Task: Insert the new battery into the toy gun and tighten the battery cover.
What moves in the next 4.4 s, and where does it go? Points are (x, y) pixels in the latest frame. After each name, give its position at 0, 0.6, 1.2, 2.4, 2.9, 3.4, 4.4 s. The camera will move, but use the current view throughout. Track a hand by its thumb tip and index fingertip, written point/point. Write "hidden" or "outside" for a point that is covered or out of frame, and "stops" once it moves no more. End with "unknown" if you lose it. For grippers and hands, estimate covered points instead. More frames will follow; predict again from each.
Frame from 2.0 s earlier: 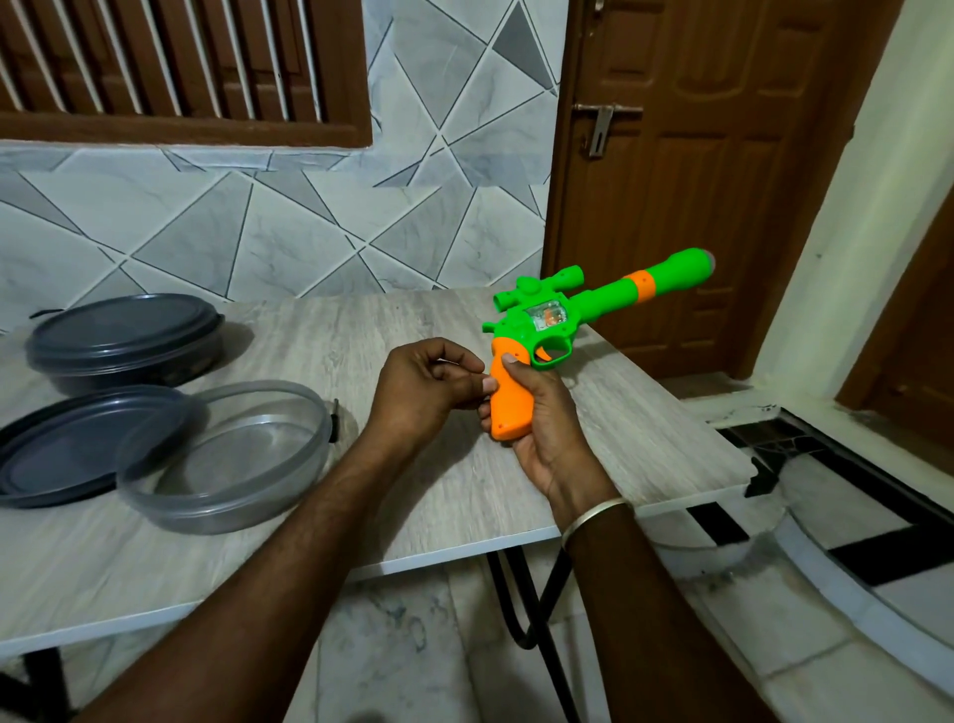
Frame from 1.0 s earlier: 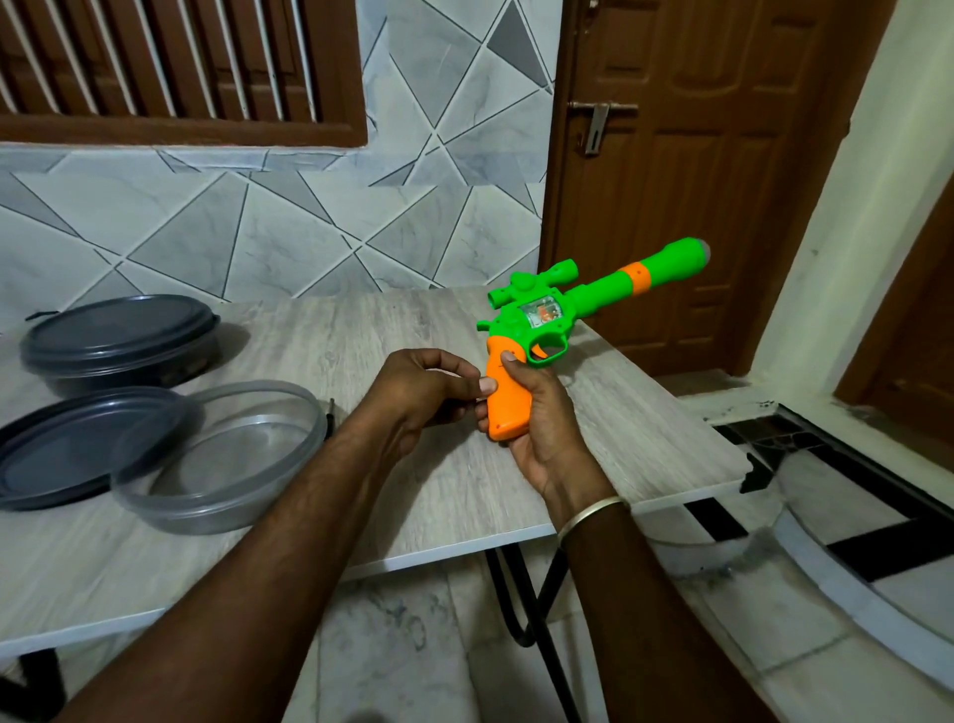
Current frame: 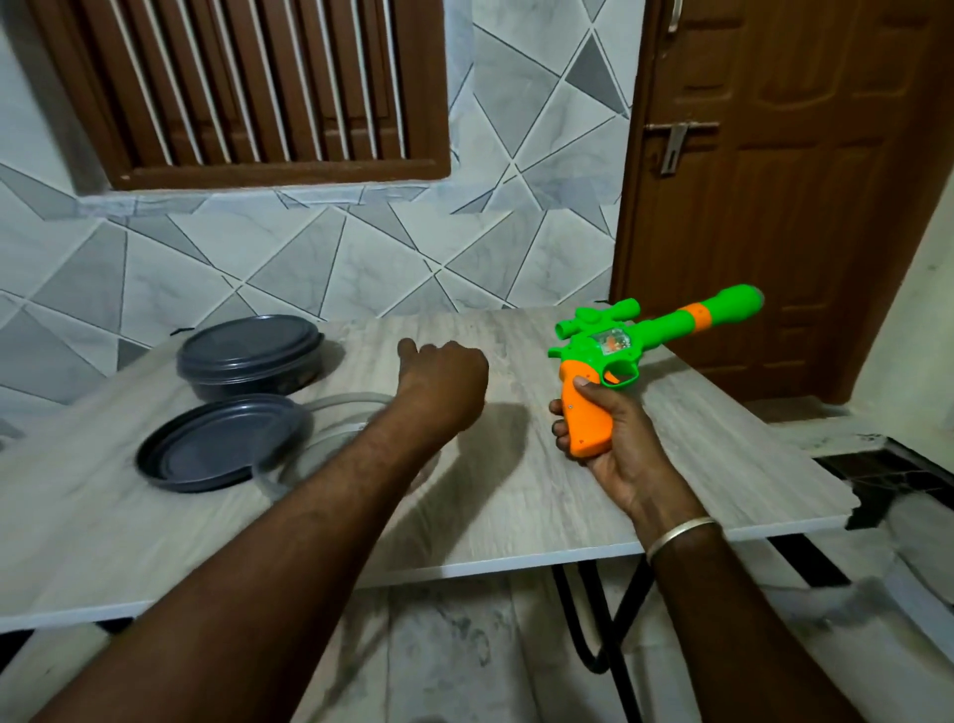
small black screwdriver: hidden hidden (541, 371) (541, 366) (541, 365) (537, 371) (521, 369)
left hand: (458, 383)/(459, 386) (448, 400)/(460, 405) (568, 376)/(572, 363) (547, 375)/(540, 368) (552, 372)/(536, 366) (548, 372)/(533, 369) (527, 364)/(514, 363)

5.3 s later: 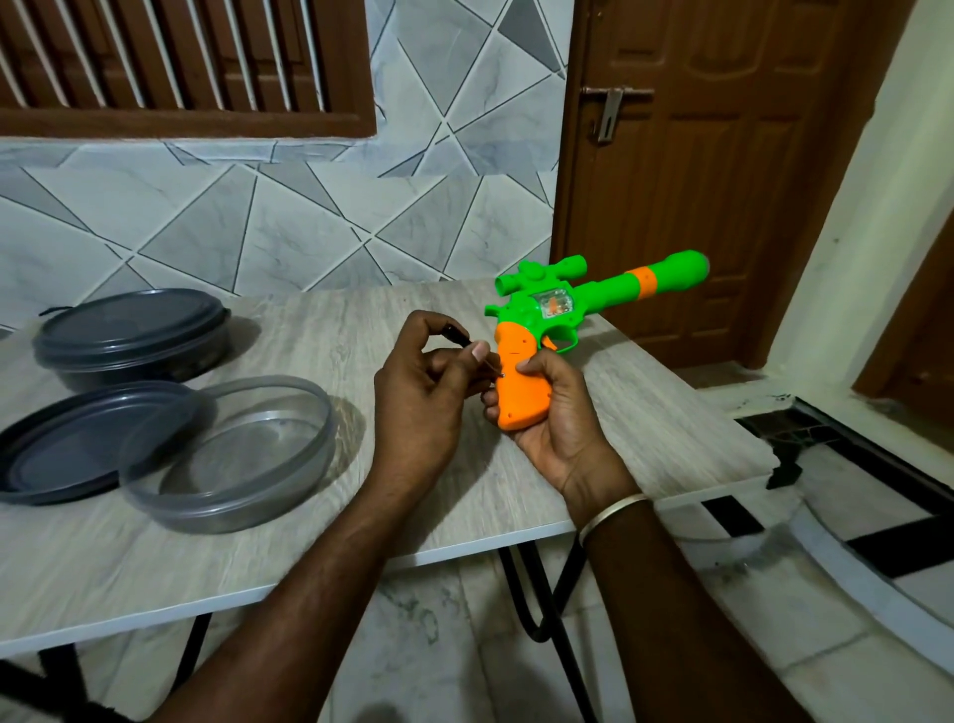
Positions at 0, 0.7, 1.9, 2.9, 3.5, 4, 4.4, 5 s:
left hand: (476, 347)/(463, 342) (474, 344)/(458, 342) (484, 350)/(498, 305) (502, 327)/(501, 292) (500, 328)/(507, 302) (500, 335)/(496, 310) (506, 333)/(515, 306) (504, 332)/(501, 313)

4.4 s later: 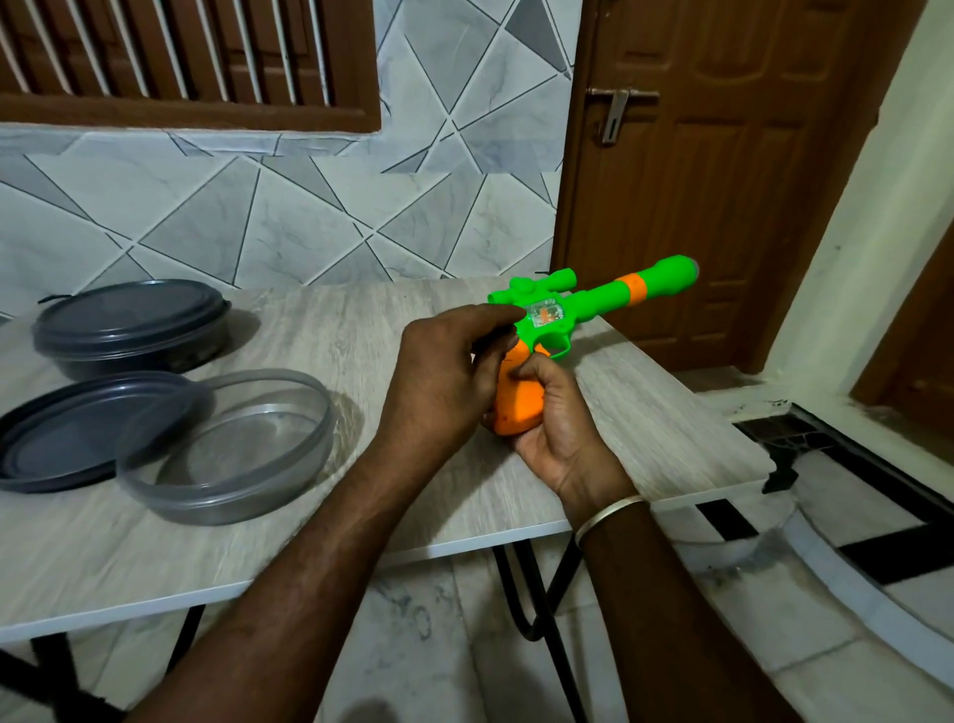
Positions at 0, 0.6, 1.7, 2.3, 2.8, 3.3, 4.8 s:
small black screwdriver: (483, 344) (482, 335) (484, 335) (480, 348) (478, 349) (480, 346) (489, 368)
left hand: (508, 332)/(518, 305) (507, 330)/(504, 312) (503, 339)/(500, 322) (505, 333)/(508, 309) (504, 330)/(506, 311) (508, 327)/(506, 309) (493, 340)/(511, 317)

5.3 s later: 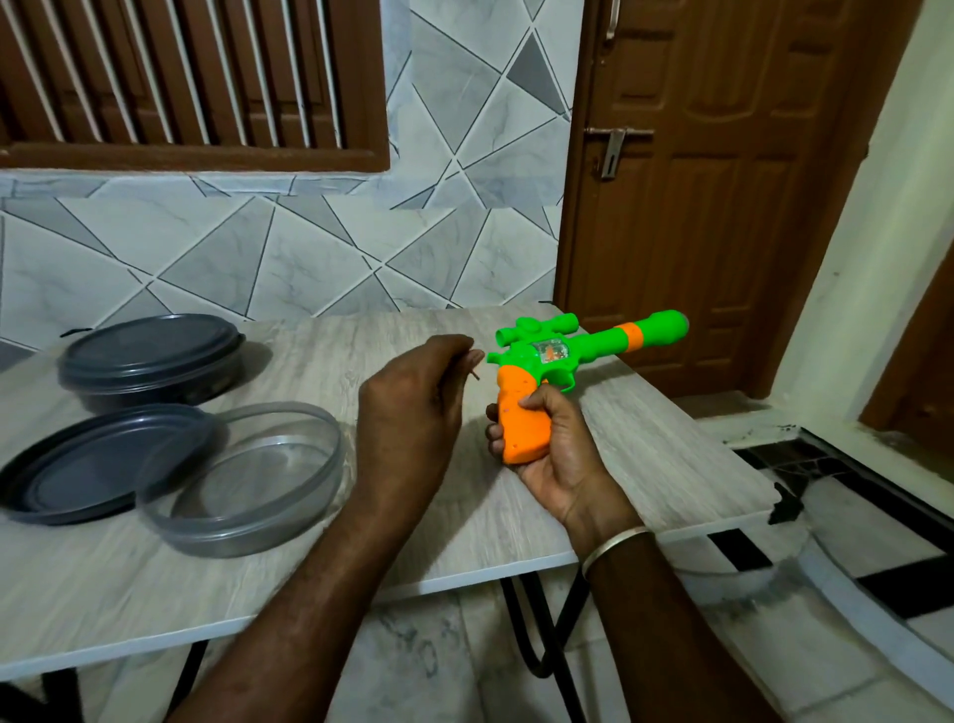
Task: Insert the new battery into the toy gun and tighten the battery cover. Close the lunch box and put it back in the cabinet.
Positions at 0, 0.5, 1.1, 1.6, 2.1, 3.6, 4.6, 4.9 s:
green and orange toy gun: (555, 352) (552, 353) (517, 342) (526, 342) (560, 379) (572, 384) stops
small black screwdriver: (471, 371) (448, 407) (426, 439) stops
round grey lunch box lid: (104, 462) (104, 462) (104, 462) (104, 462) (104, 462) (104, 462) (65, 455) outside
clear round lunch box base: (241, 480) (241, 480) (241, 480) (241, 480) (241, 480) (241, 480) (186, 496) (188, 495)
left hand: (471, 353)/(469, 346) (423, 440)/(425, 449) (461, 322)/(438, 307) (480, 359)/(478, 346) (533, 392)/(527, 399) (478, 337)/(467, 321) (71, 481)/(88, 484) outside
right hand: (516, 401)/(496, 393) (514, 403)/(496, 393) (506, 411)/(475, 408) (579, 384)/(560, 379) (632, 386)/(649, 375) (539, 358)/(544, 338) (272, 400)/(260, 398) (283, 384)/(267, 385)

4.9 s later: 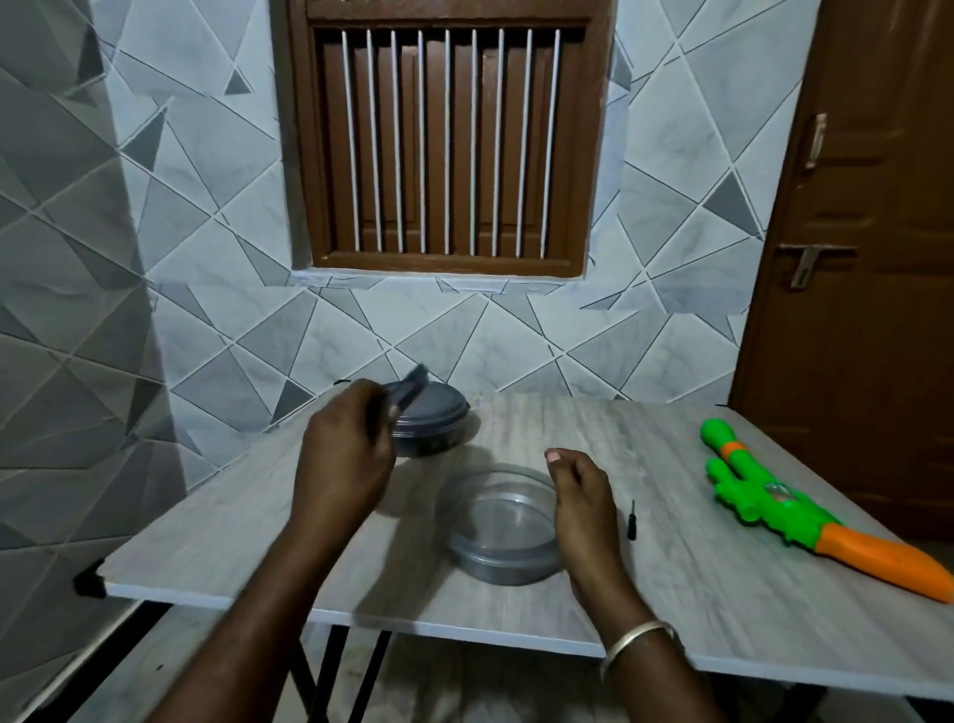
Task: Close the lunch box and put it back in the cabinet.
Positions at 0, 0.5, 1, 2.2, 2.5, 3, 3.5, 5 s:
small black screwdriver: (632, 522) (632, 522) (632, 522) (632, 522) (632, 522) (632, 522) (634, 513) (604, 494)
round grey lunch box lid: (400, 395) (505, 481) (504, 492) (500, 481) (510, 478) (515, 495) (539, 472) (538, 457)
clear round lunch box base: (501, 525) (507, 560) (506, 565) (500, 555) (509, 556) (515, 572) (540, 538) (540, 525)
left hand: (387, 408)/(388, 404) (442, 436)/(463, 446) (478, 462)/(476, 461) (469, 438)/(475, 448) (481, 427)/(485, 444) (491, 451)/(501, 466) (509, 441)/(516, 453) (495, 431)/(501, 434)
right hand: (552, 455)/(541, 453) (566, 449)/(548, 449) (544, 477)/(542, 470) (549, 459)/(552, 447) (557, 445)/(542, 459) (556, 458)/(541, 473) (620, 511)/(646, 511) (601, 490)/(592, 458)

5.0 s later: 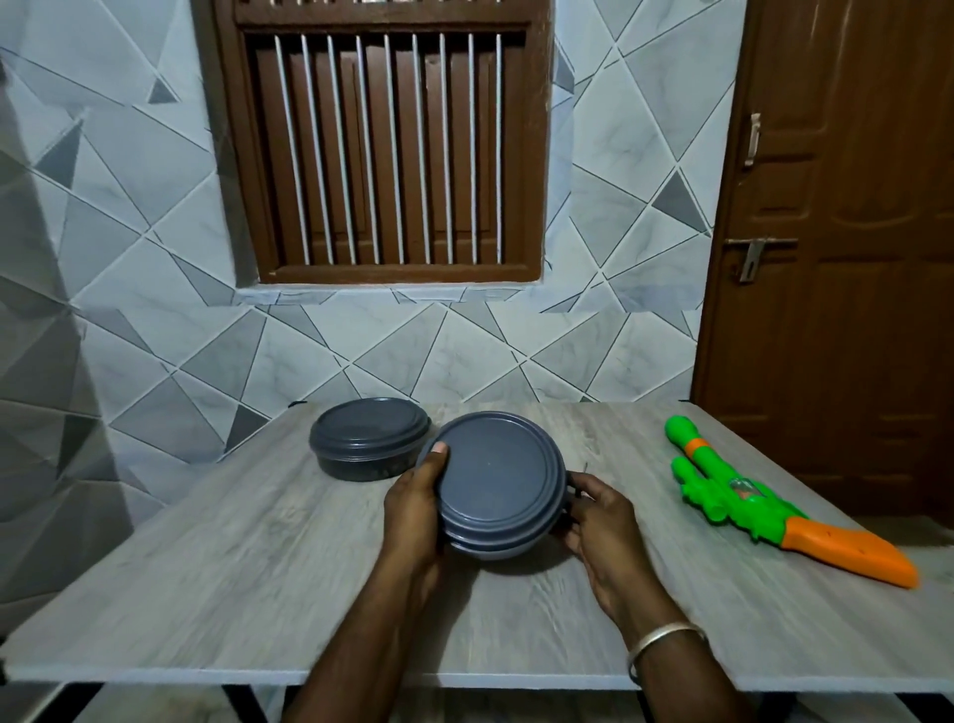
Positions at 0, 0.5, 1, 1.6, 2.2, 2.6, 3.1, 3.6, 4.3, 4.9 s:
round grey lunch box lid: (498, 474) (486, 464) (499, 422) (490, 417) (475, 364) (470, 316) (466, 216) (465, 199) (537, 152) (669, 74)
clear round lunch box base: (501, 550) (491, 539) (496, 480) (488, 475) (473, 416) (471, 361) (469, 257) (472, 239) (577, 199) (779, 156)
closed grey-lidded lunch box: (370, 437) (370, 437) (372, 435) (377, 417) (367, 380) (369, 335) (341, 252) (340, 219) (392, 159) outside
left hand: (450, 451)/(458, 453) (448, 441)/(452, 445) (337, 413)/(301, 457) (369, 406)/(324, 434) (368, 376)/(312, 388) (368, 324)/(318, 341) (337, 234)/(281, 258) (340, 202)/(276, 221) (403, 139)/(306, 150) unknown
right hand: (564, 503)/(553, 471) (511, 465)/(513, 466) (522, 423)/(527, 427) (513, 417)/(520, 424) (499, 363)/(506, 373) (492, 311)/(495, 323) (492, 196)/(500, 226) (496, 180)/(495, 211) (576, 131)/(552, 173) (717, 52)/(662, 118)

